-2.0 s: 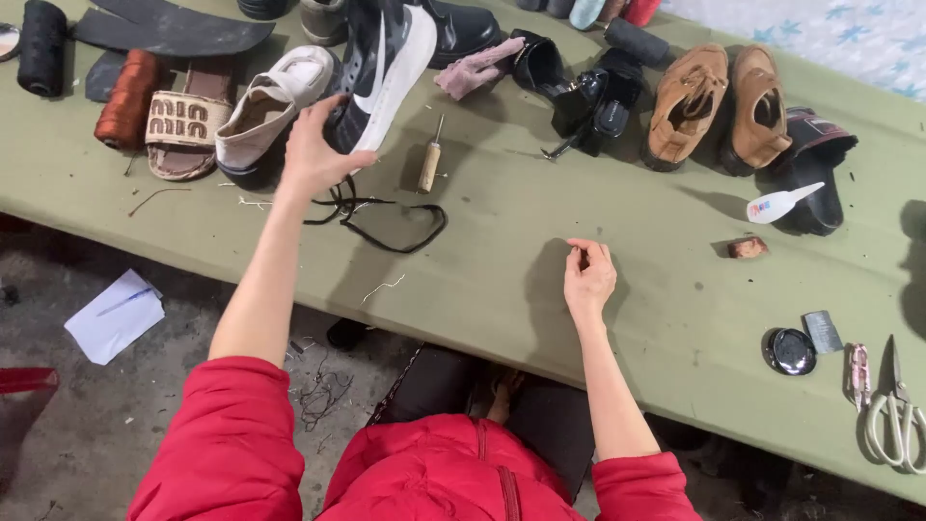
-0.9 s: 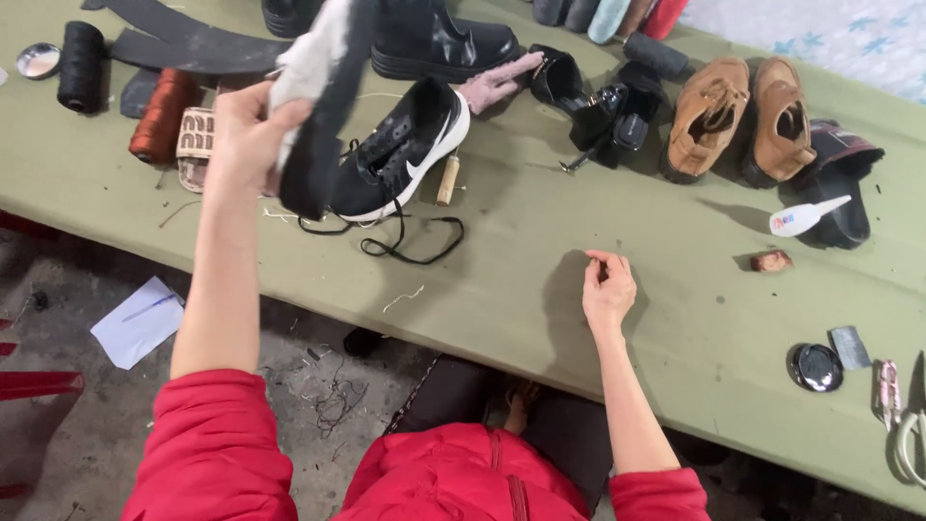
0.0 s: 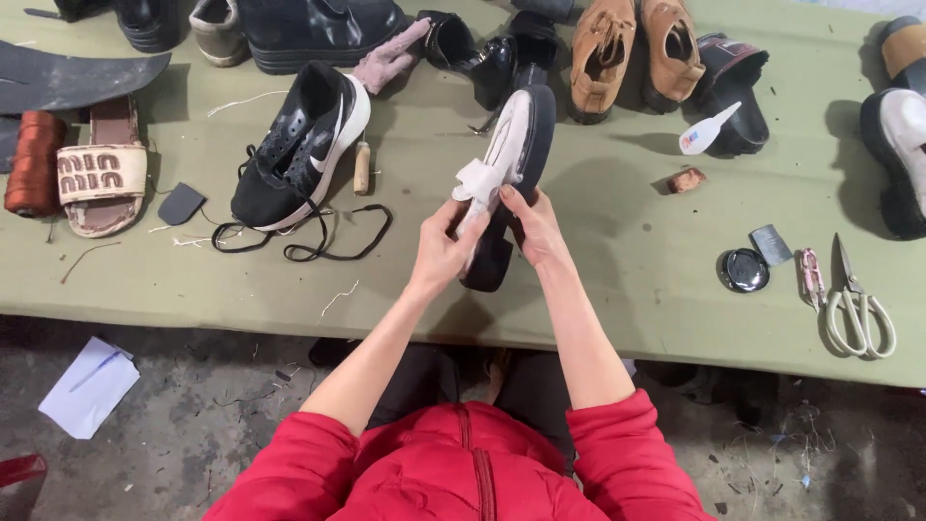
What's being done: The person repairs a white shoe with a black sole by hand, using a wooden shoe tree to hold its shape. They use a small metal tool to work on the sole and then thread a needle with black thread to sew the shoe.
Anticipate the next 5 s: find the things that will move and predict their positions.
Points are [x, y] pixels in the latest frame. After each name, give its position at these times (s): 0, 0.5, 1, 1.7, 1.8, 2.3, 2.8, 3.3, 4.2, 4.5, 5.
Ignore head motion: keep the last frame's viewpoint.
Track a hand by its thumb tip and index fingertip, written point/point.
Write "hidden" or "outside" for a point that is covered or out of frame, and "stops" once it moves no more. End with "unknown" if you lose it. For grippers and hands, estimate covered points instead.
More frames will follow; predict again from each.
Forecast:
white loafer with black sole: [505, 177] [481, 176] [474, 185] [471, 187] [473, 189] [488, 219] [479, 203] [482, 204] [481, 193] [483, 190] [481, 186]
left hand: [486, 215]/[483, 213] [487, 177]/[481, 178] [478, 182]/[472, 178] [481, 191]/[475, 193] [481, 196]/[475, 199] [447, 179]/[403, 137] [443, 179]/[406, 165] [468, 188]/[408, 158] [465, 177]/[405, 156] [462, 169]/[403, 156] [440, 172]/[387, 162]
right hand: [494, 186]/[498, 176] [471, 204]/[483, 184] [469, 201]/[475, 191] [463, 207]/[476, 191] [468, 211]/[481, 195] [483, 223]/[481, 205] [477, 230]/[486, 197] [478, 221]/[478, 205] [481, 210]/[472, 185] [483, 205]/[474, 184] [487, 200]/[480, 177]

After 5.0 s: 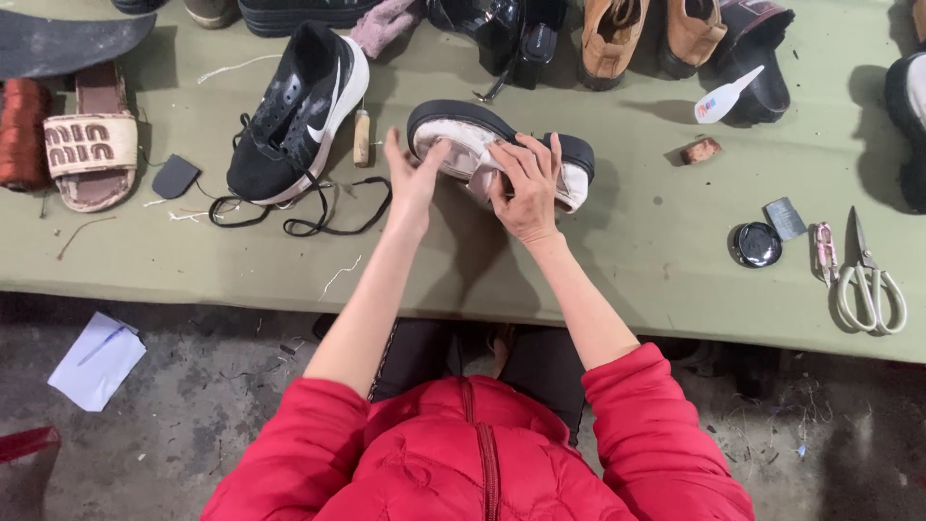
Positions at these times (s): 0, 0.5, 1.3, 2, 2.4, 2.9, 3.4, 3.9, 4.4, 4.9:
white loafer with black sole: [489, 155] [490, 154] [493, 145] [489, 147] [498, 132] [484, 158] [489, 162] [490, 147] [488, 141] [466, 166]
left hand: [447, 140]/[391, 130] [493, 175]/[465, 152] [486, 178]/[468, 137] [499, 207]/[497, 172] [506, 178]/[503, 169] [464, 147]/[491, 157] [467, 150]/[487, 160] [488, 134]/[493, 151] [490, 129]/[492, 155] [464, 130]/[464, 143]
right hand: [497, 170]/[490, 145] [515, 166]/[496, 152] [528, 149]/[503, 119] [499, 152]/[505, 120] [528, 157]/[521, 113] [505, 179]/[488, 156] [500, 175]/[484, 164] [501, 169]/[494, 162] [506, 168]/[495, 160] [561, 155]/[544, 148]

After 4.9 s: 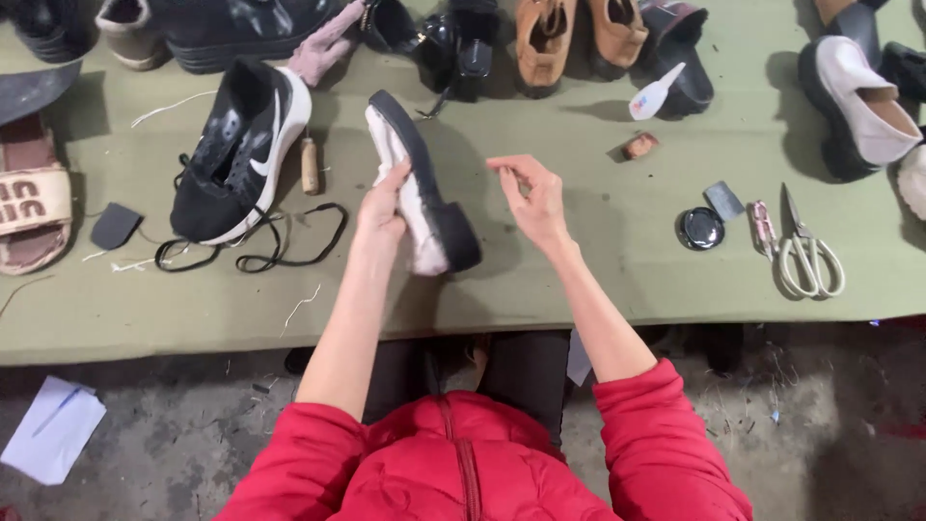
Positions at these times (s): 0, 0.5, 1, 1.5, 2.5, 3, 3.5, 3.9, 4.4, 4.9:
white loafer with black sole: [418, 188] [408, 197] [408, 223] [402, 174] [452, 172] [455, 158] stops
awl with wooden handle: [310, 162] [310, 162] [310, 162] [322, 144] [493, 158] [499, 137] [502, 133] [492, 154] [488, 148] [478, 146]
left hand: [412, 153]/[414, 166] [393, 173]/[401, 176] [385, 177]/[400, 179] [367, 149]/[378, 152] [457, 180]/[463, 197] [414, 152]/[408, 134] [446, 152]/[433, 118] [446, 153]/[428, 125] [432, 142]/[430, 120] [427, 144]/[431, 117]
right hand: [506, 170]/[489, 165] [534, 183]/[521, 180] [341, 127]/[335, 131] [310, 172]/[318, 162] [469, 200]/[472, 165] [477, 183]/[478, 149] [477, 188]/[476, 142] [480, 173]/[468, 159] [483, 174]/[464, 156] [484, 175]/[457, 151]

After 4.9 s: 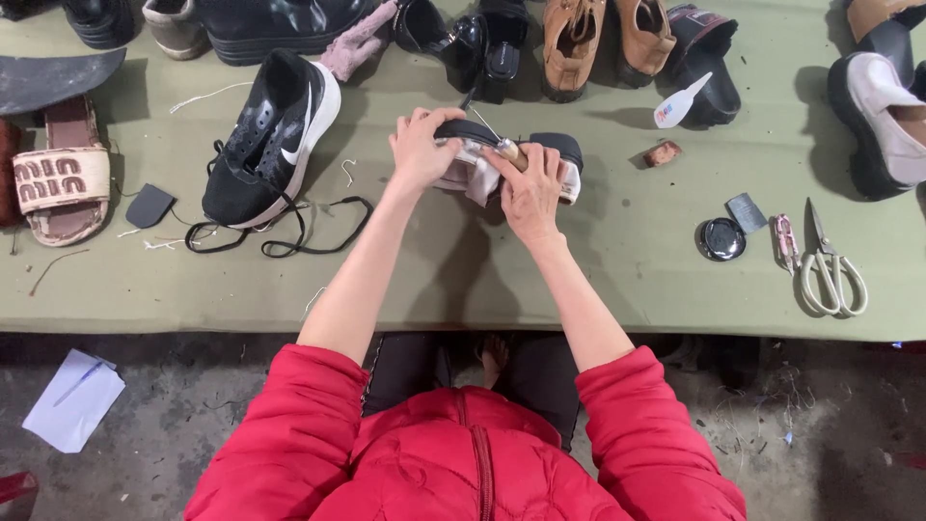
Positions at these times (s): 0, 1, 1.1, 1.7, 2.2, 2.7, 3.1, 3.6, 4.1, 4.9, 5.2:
awl with wooden handle: [508, 149] [487, 144] [489, 143] [493, 148] [502, 157] [544, 158] [554, 182] [534, 224] [521, 202] [510, 206] [512, 208]
left hand: [457, 145]/[462, 119] [440, 145]/[443, 113] [441, 147]/[442, 112] [430, 155]/[439, 107] [443, 154]/[441, 117] [457, 165]/[445, 142] [455, 158]/[437, 140] [453, 155]/[434, 142] [450, 150]/[433, 137] [442, 159]/[438, 135] [441, 158]/[440, 133]
right hand: [511, 178]/[487, 153] [499, 172]/[465, 145] [498, 165]/[464, 144] [493, 166]/[467, 152] [496, 174]/[476, 158] [513, 191]/[519, 148] [537, 197]/[536, 168] [539, 256]/[513, 239] [524, 224]/[503, 217] [509, 229]/[495, 229] [511, 230]/[497, 230]

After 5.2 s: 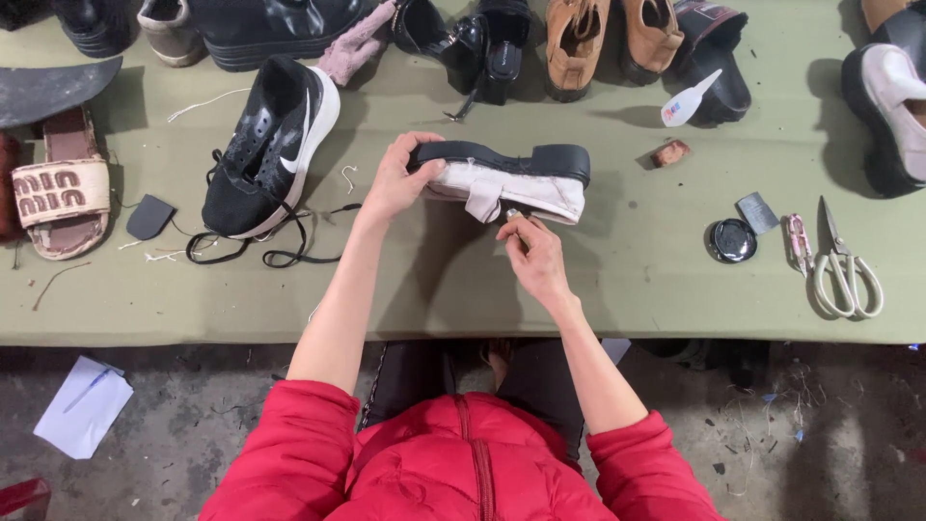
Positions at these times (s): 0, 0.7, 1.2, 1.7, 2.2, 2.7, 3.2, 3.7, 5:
white loafer with black sole: [499, 179] [487, 159] [482, 181] [484, 179] [481, 159] [482, 174] [480, 179] [481, 174] [461, 187]
awl with wooden handle: [515, 217] [501, 206] [513, 213] [535, 217] [521, 204] [523, 219] [513, 229] [501, 224] [479, 196]
left hand: [442, 166]/[440, 141] [489, 192]/[457, 148] [467, 188]/[466, 158] [478, 204]/[471, 159] [470, 180]/[459, 150] [456, 170]/[461, 168] [464, 174]/[468, 173] [460, 175]/[461, 173] [443, 173]/[445, 164]
right hand: [514, 238]/[500, 239] [500, 225]/[490, 229] [519, 232]/[507, 234] [539, 236]/[527, 235] [524, 218]/[515, 186] [525, 233]/[511, 201] [513, 243]/[503, 211] [501, 237]/[494, 206] [482, 211]/[471, 188]

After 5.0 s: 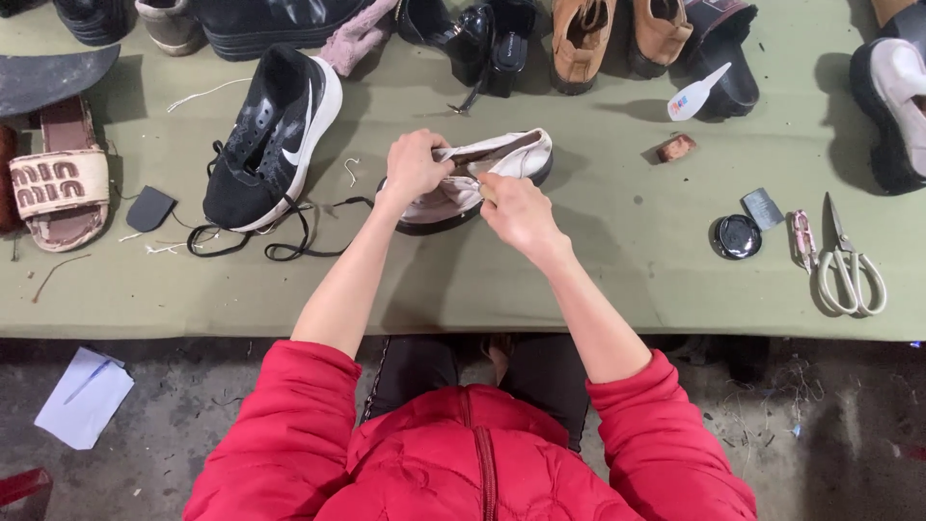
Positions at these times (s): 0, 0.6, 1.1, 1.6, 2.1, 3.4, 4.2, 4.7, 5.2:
right hand: [488, 204]/[477, 181] [484, 206]/[472, 183] [482, 207]/[474, 190] [476, 207]/[471, 195] [479, 186]/[476, 180] [484, 173]/[480, 168] [475, 181]/[471, 175] [480, 175]/[477, 170] [476, 174]/[474, 170]

